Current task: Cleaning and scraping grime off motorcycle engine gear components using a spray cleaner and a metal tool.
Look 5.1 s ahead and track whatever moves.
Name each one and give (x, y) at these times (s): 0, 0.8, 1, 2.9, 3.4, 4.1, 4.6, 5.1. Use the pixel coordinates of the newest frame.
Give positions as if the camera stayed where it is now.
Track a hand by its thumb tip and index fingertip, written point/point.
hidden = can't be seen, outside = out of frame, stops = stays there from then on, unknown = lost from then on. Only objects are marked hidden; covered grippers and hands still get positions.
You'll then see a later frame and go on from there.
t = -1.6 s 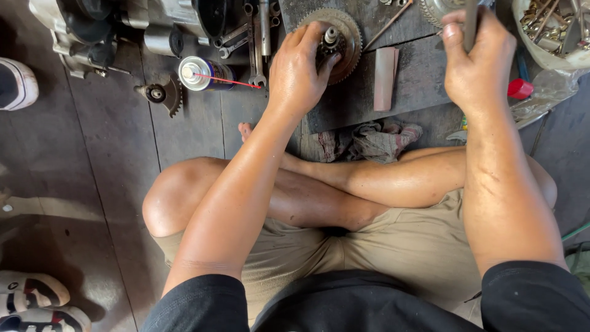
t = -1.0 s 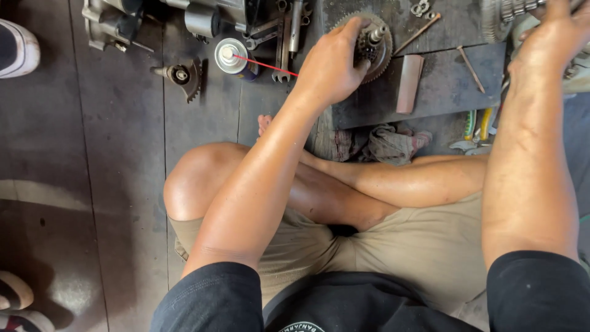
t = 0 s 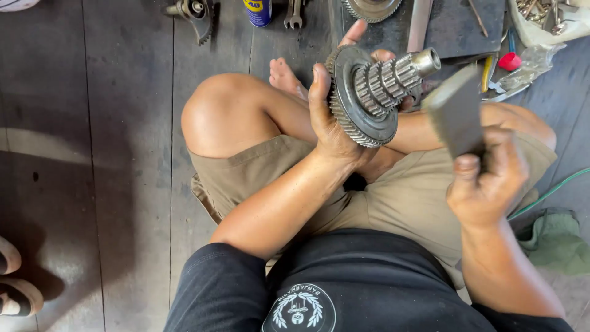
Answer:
gear cluster with hollow shaft: (378, 89) (376, 79) (346, 73) (359, 80) (360, 59) (357, 67) (351, 59) (353, 54)
wire brush with flat gray handle: (458, 115) (473, 33) stops
blue and white spray can with red straw: (258, 9) (258, 9) (258, 9) (540, 215) (552, 201) (517, 196) (459, 170) (430, 156)
left hand: (313, 67)/(359, 24) (299, 52)/(378, 4) (274, 54)/(352, 0) (303, 58)/(357, 34) (324, 61)/outside (325, 68)/outside (311, 47)/(338, 12) (342, 53)/(325, 16)
right hand: (465, 152)/(474, 142) (380, 13)/(386, 6) (312, 38)/(335, 1) (555, 239)/(525, 189) (538, 206)/(559, 162) (501, 208)/(567, 163) (441, 171)/(497, 142) (410, 151)/(451, 119)

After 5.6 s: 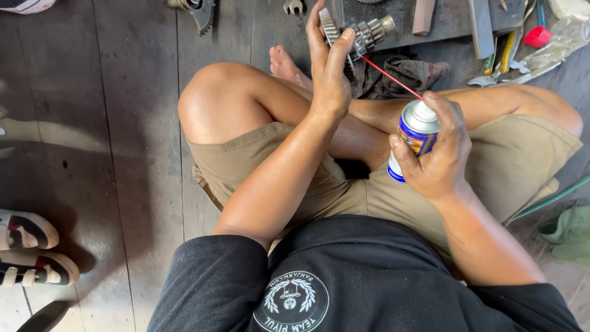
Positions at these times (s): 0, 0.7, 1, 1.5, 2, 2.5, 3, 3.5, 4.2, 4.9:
gear cluster with hollow shaft: (355, 40) (346, 49) (355, 54) (363, 48) (365, 40) (364, 43) (369, 45) (371, 48) (389, 11) (382, 17)
blue and white spray can with red straw: (412, 141) (426, 137) (435, 136) (450, 170) (455, 157) (459, 155) (447, 147) (431, 138) (468, 97) (463, 97)
left hand: (346, 39)/(323, 3) (321, 30)/(330, 8) (325, 33)/(346, 21) (330, 26)/(347, 29) (336, 24)/(347, 19) (323, 30)/(341, 26) (358, 35)/(352, 18) (362, 35)/(359, 20) outside outside
right hand: (395, 131)/(434, 95) (410, 124)/(456, 88) (418, 132)/(472, 92) (429, 170)/(478, 136) (432, 153)/(488, 119) (433, 151)/(491, 119) (418, 141)/(465, 107) (408, 133)/(452, 95) (450, 83)/(511, 44) (441, 87)/(493, 49)

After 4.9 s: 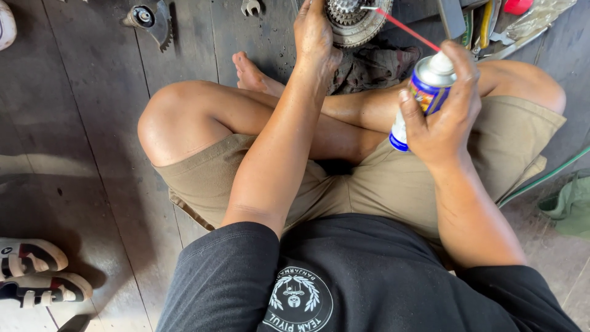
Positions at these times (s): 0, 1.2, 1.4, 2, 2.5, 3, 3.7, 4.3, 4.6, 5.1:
blue and white spray can with red straw: (423, 101) (432, 100) (418, 91) (425, 95) (398, 88) (396, 92) (413, 103) (423, 104) (407, 108) (431, 104)
left hand: outside outside/(331, 9) outside/(335, 5) outside outside outside/(351, 6) outside outside outside outside
right hand: (402, 91)/(447, 49) (407, 89)/(452, 46) (397, 76)/(441, 29) (404, 73)/(446, 31) (374, 74)/(416, 29) (375, 77)/(412, 34) (396, 88)/(428, 49) (402, 91)/(439, 50) (390, 97)/(424, 55) (413, 86)/(458, 43)

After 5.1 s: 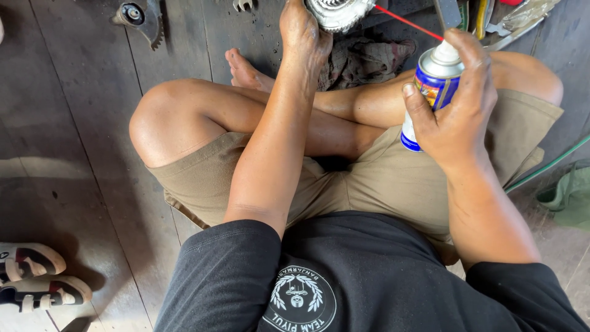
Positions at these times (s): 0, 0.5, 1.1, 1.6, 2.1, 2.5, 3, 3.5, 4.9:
gear cluster with hollow shaft: (339, 9) (349, 10) (354, 14) (341, 27) (358, 1) (371, 1) outside outside (361, 5)
blue and white spray can with red straw: (431, 96) (458, 84) (437, 79) (453, 95) (462, 68) (449, 63) (438, 67) (432, 80) (418, 53)
left hand: outside outside outside outside outside (352, 8)/outside (354, 10)/outside (342, 16)/outside (361, 6)/outside
right hand: (412, 78)/(457, 31) (430, 67)/(486, 15) (412, 61)/(468, 8) (446, 83)/(509, 9) (479, 49)/outside (455, 44)/outside (441, 48)/outside (412, 65)/(461, 5) (393, 36)/outside

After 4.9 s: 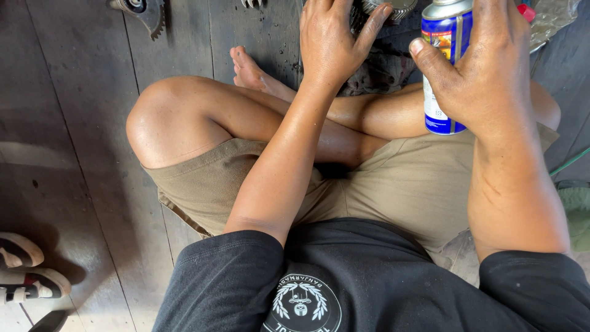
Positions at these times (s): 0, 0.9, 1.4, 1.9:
blue and white spray can with red straw: (446, 63) (476, 76) (468, 68) (458, 63)
right hand: (420, 43)/outside (454, 55)/outside (442, 45)/outside (433, 39)/outside

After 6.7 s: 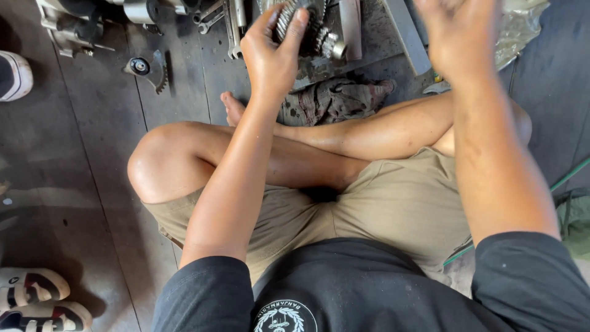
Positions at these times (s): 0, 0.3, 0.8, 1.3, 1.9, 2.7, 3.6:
gear cluster with hollow shaft: (308, 30) (304, 51) (272, 41) (284, 27) (268, 19) (311, 63) (284, 61)
wire brush with flat gray handle: (406, 32) (406, 32) (406, 32) (406, 32) (406, 25) (358, 57) (301, 60)
left hand: (306, 18)/(293, 9) (278, 38)/(286, 26) (239, 33)/(255, 7) (235, 15)/(267, 9) (249, 7)/outside (277, 61)/(281, 15) (286, 57)/(269, 17)

